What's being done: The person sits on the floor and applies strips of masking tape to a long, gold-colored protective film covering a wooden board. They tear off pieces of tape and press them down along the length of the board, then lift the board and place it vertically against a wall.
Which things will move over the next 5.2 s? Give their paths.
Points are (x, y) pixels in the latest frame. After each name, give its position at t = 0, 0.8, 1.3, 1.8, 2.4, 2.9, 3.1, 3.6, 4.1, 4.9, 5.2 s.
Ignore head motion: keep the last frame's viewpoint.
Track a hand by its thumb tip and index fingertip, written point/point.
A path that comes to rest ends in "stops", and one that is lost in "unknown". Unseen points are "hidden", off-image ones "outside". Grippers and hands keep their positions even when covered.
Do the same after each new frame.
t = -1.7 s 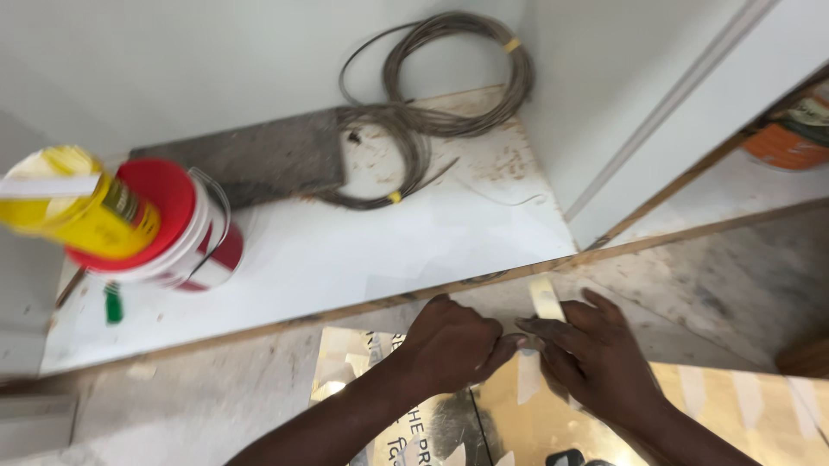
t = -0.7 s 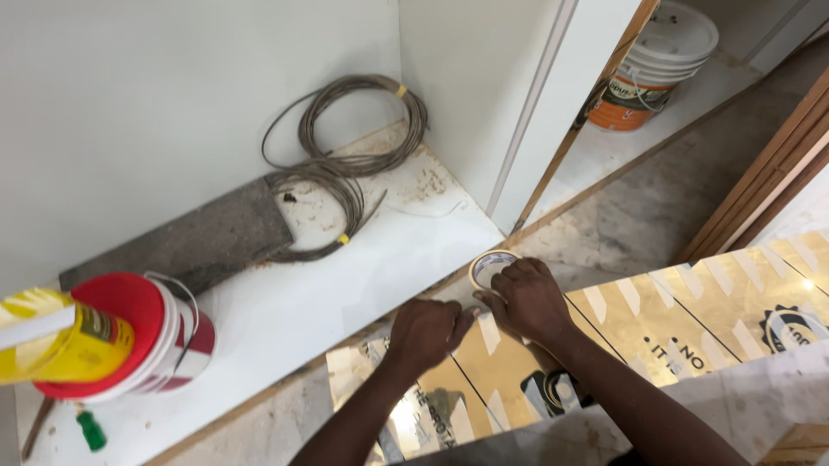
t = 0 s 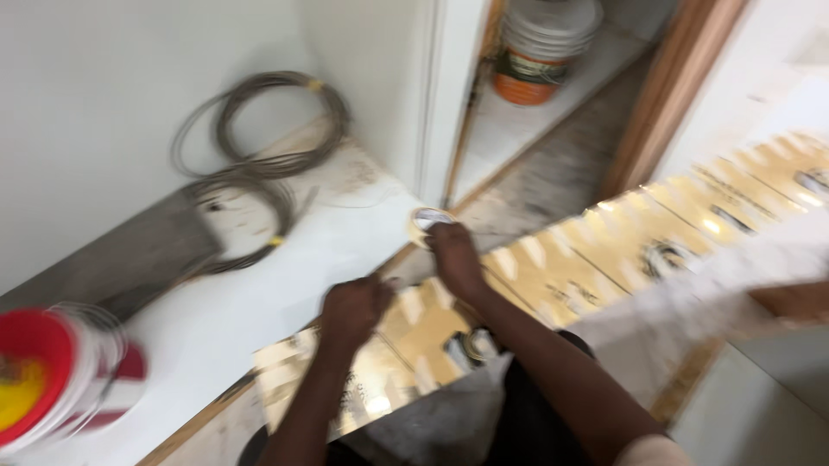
masking tape roll: (429, 227) (649, 356) outside outside hidden hidden hidden hidden hidden hidden hidden
left hand: (396, 285)/(380, 290) (384, 298)/(371, 304) (492, 341)/(488, 307) (492, 320)/(477, 290) (489, 312)/(472, 285) (451, 312)/(433, 286) (335, 365)/(304, 345) (274, 370)/(277, 371) (268, 362)/(273, 382) (262, 370)/(275, 389) (256, 379)/(279, 380)
right hand: (428, 240)/(429, 231) (658, 369)/(643, 372) outside (507, 302)/(529, 258) (518, 256)/(534, 219) (473, 264)/(469, 227) (454, 269)/(452, 233) (305, 343)/(308, 302) (301, 344)/(296, 299) (354, 299)/(347, 271) (355, 296)/(349, 272)

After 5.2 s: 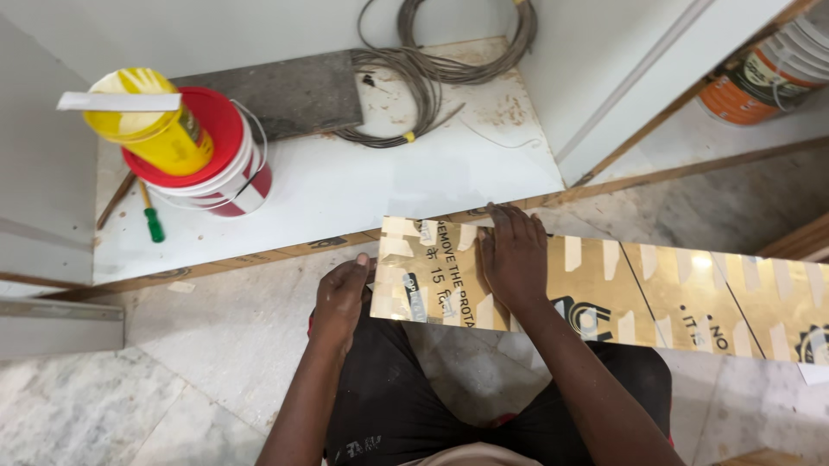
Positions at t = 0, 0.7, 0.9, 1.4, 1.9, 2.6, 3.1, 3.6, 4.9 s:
left hand: (364, 257)/(378, 268) (371, 271)/(370, 269) (375, 284)/(364, 268) (381, 291)/(357, 250) (415, 279)/(410, 248) (411, 281)/(406, 265) (535, 274)/(537, 230) (542, 272)/(543, 227) (495, 284)/(499, 236)
right hand: (484, 234)/(492, 207) (488, 238)/(495, 212) (488, 238)/(499, 209) (488, 242)/(501, 211) (554, 248)/(568, 227) (550, 247)/(557, 231) (545, 259)/(580, 221) (618, 252)/(664, 216) (805, 286)/outside

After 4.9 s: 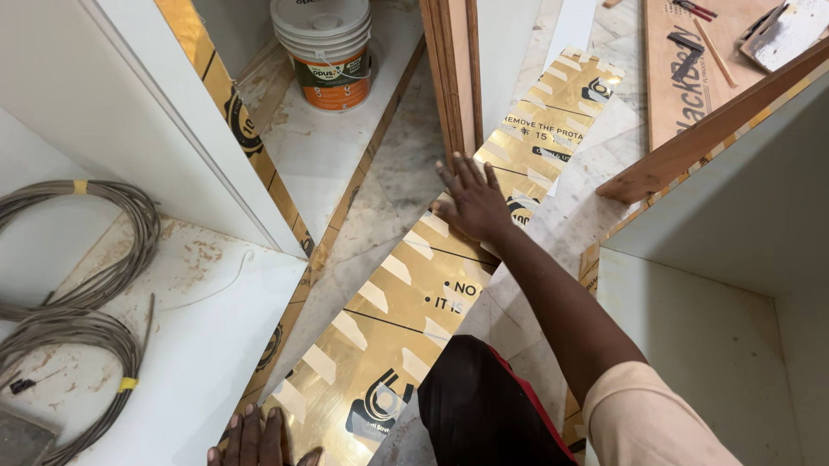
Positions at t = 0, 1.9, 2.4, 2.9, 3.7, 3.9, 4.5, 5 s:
left hand: (314, 442)/(269, 409) (328, 379)/(319, 357) unknown
right hand: (430, 205)/(439, 164) (422, 187)/(450, 159) (416, 174)/(445, 145) (415, 171)/(445, 146) (415, 170)/(444, 145) (414, 177)/(438, 151) (420, 189)/(432, 167) (505, 174)/(501, 157)

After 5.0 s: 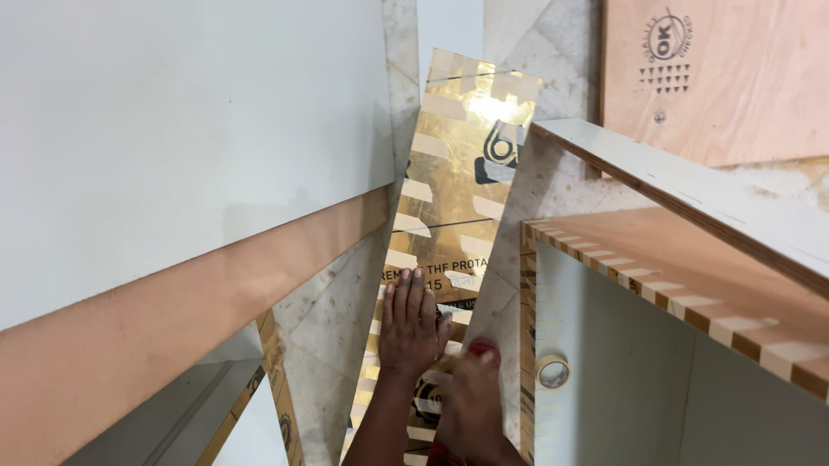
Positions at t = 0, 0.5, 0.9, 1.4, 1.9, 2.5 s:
left hand: (447, 311)/(428, 287) (450, 308)/(434, 284) (446, 309)/(433, 286) (444, 300)/(430, 277) (445, 323)/(428, 300) (374, 456)/(369, 453)
right hand: (446, 393)/(435, 375) (426, 191)/(458, 139) (423, 185)/(455, 133) (422, 177)/(456, 124) (415, 207)/(441, 155) (440, 417)/(443, 413)

